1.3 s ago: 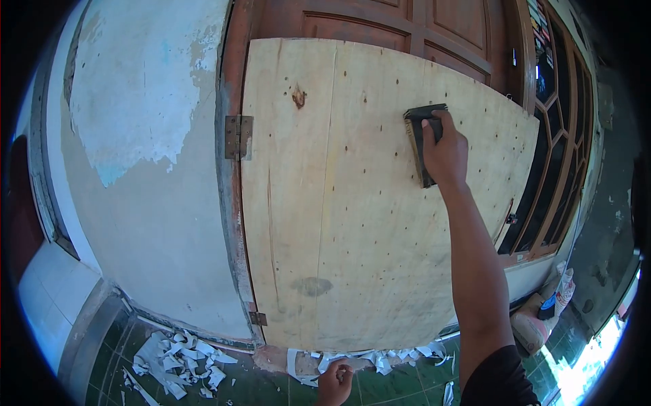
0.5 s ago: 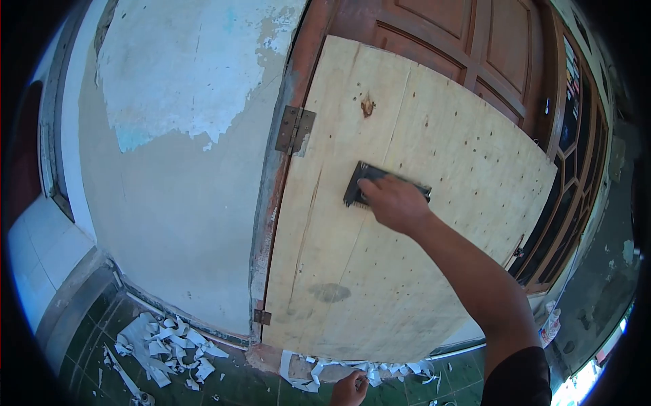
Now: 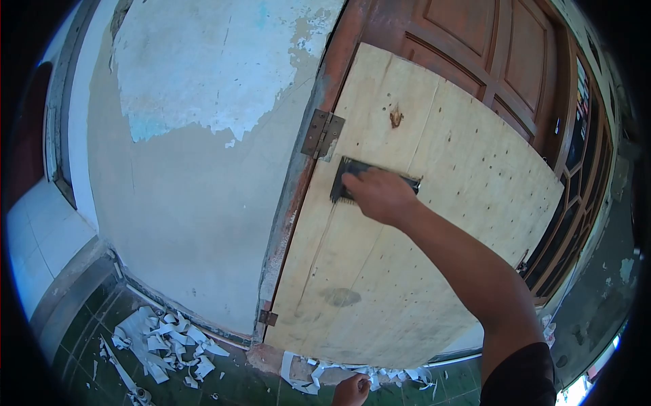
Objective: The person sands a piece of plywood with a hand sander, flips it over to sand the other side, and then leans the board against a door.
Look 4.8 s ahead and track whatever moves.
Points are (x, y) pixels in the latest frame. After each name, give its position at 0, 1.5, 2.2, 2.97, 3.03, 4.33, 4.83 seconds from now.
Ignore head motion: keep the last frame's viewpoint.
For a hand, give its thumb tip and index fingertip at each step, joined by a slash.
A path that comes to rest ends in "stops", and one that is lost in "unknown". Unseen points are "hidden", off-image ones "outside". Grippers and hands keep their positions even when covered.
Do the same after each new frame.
black hand sander: (373, 183) (383, 130) (358, 206) (466, 150) (459, 161) hidden hidden
right hand: (358, 191)/(353, 184) (365, 132)/(368, 123) (339, 219)/(334, 212) (462, 133)/(467, 128) (456, 145)/(462, 140) unknown

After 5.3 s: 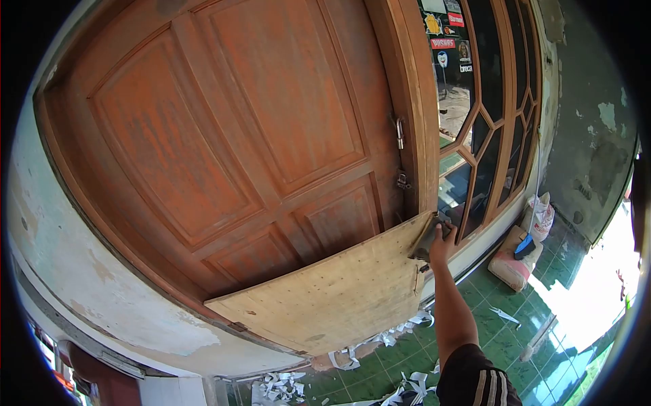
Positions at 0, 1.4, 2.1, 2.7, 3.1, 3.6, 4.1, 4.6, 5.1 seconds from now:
black hand sander: hidden (474, 294) (480, 345) (476, 388) (454, 405) (454, 399) (464, 392) (462, 393) (458, 396)
hinged plywood panel: (341, 294) (363, 320) (356, 343) (368, 364) (334, 365) (368, 372) (373, 373) (372, 368) (340, 361)

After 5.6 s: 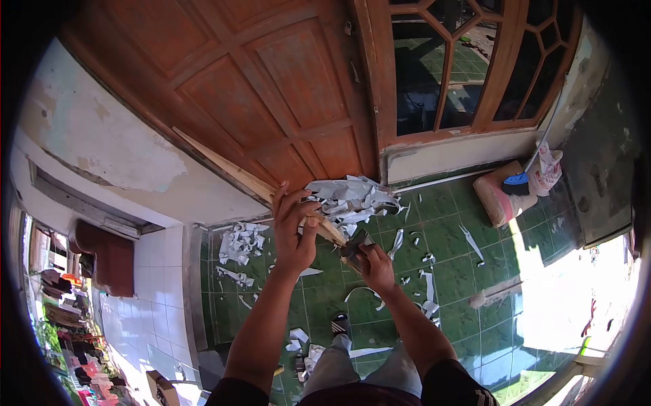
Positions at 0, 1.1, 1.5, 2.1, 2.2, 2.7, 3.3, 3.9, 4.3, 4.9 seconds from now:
black hand sander: (354, 248) (352, 256) (355, 261) (361, 257) (354, 257) (366, 254) (364, 254) (365, 255) (363, 257) (359, 263)
hinged plywood panel: (267, 193) (271, 197) (290, 204) (322, 206) (324, 201) (333, 206) (329, 212) (332, 215) (319, 220) (322, 220)
left hand: (318, 215)/(317, 206) (305, 217)/(305, 220) (303, 219)/(305, 220) (304, 218)/(307, 221) (303, 216)/(307, 217) (282, 218)/(300, 203) (282, 221)/(292, 193) (304, 216)/(294, 180) (290, 205)/(276, 183) (297, 229)/(294, 200)
right hand: (358, 257)/(358, 247) (355, 264)/(353, 254) (360, 267)/(358, 258) (364, 268)/(364, 257) (359, 267)/(359, 257) (367, 265)/(364, 255) (367, 264)/(366, 254) (366, 264)/(366, 256) (364, 263)/(366, 256) (372, 257)/(369, 259)

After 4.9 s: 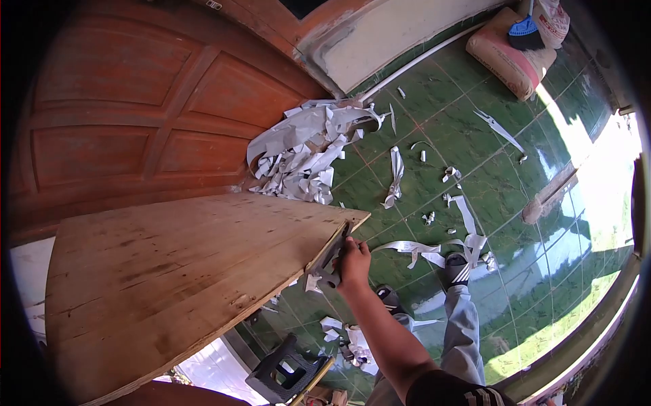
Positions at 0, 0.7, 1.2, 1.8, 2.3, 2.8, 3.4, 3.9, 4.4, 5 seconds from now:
black hand sander: (331, 257) (333, 265) (327, 270) (322, 279) (340, 257) (361, 254) (272, 369) outside hidden hidden
hinged plywood panel: (173, 276) (190, 266) (192, 264) (195, 259) (194, 266) (205, 284) hidden hidden (69, 369) (76, 349)
right hand: (349, 238)/(346, 241) (346, 250)/(343, 251) (344, 251)/(342, 253) (337, 256)/(336, 258) (351, 244)/(348, 243) (367, 244)/(363, 244) (270, 349)/(272, 347) outside unknown

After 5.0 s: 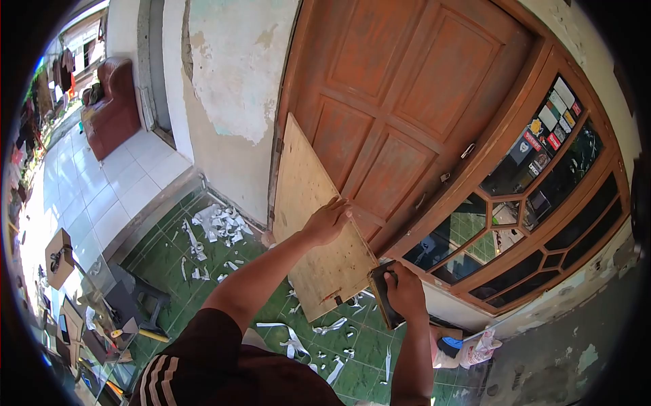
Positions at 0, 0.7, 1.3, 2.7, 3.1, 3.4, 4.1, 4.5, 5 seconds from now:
black hand sander: (387, 295) (332, 201) (304, 161) (389, 231) (391, 198) (404, 201) (382, 184) (346, 164) (324, 233)
hinged plywood panel: (317, 233) (312, 222) (308, 220) (331, 217) (337, 207) stops
left hand: (348, 213)/(347, 206) (251, 232)/(257, 230) (220, 225)/(223, 222) (328, 170)/(342, 154) (339, 165)/(350, 150) (342, 162)/(353, 148) (333, 160)/(345, 148) (329, 155)/(346, 144) (320, 169)/(319, 171)
right hand: (388, 275)/(392, 272) (328, 182)/(332, 179) (302, 145)/(305, 143) (390, 224)/(398, 226) (394, 200)/(401, 201) (404, 201)/(410, 202) (388, 186)/(395, 188) (345, 171)/(352, 168) (325, 232)/(333, 228)

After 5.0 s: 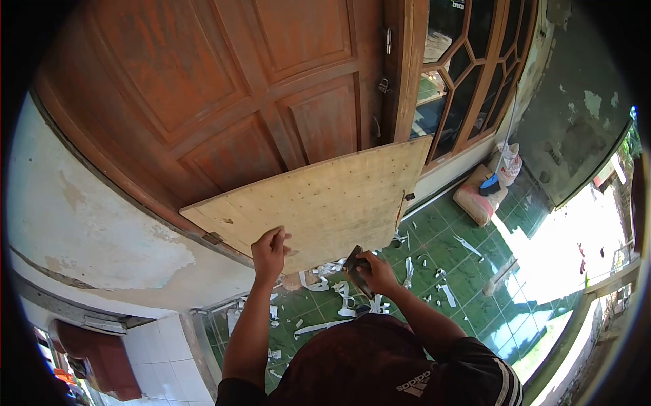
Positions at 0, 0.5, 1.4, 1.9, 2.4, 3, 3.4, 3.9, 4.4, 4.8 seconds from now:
black hand sander: (359, 271) (339, 305) (313, 334) (327, 291) (369, 229) (278, 187) (265, 189) (231, 202) (218, 212) (256, 204)
left hand: (284, 233)/(283, 234) (290, 338)/(288, 333) (286, 362)/(267, 345) (350, 313)/(331, 283) (384, 235)/(368, 213) (286, 185)/(274, 182) (271, 190)/(258, 189) (238, 202)/(226, 200) (220, 210)/(210, 210) (264, 202)/(254, 201)
right hand: (359, 270)/(359, 257) (342, 309)/(339, 298) (315, 327)/(316, 313) (343, 296)/(341, 276) (406, 234)/(400, 217) (418, 153)/(419, 132) (419, 153)/(422, 133) (416, 146)/(424, 132) (418, 148)/(427, 135) (419, 152)/(429, 139)

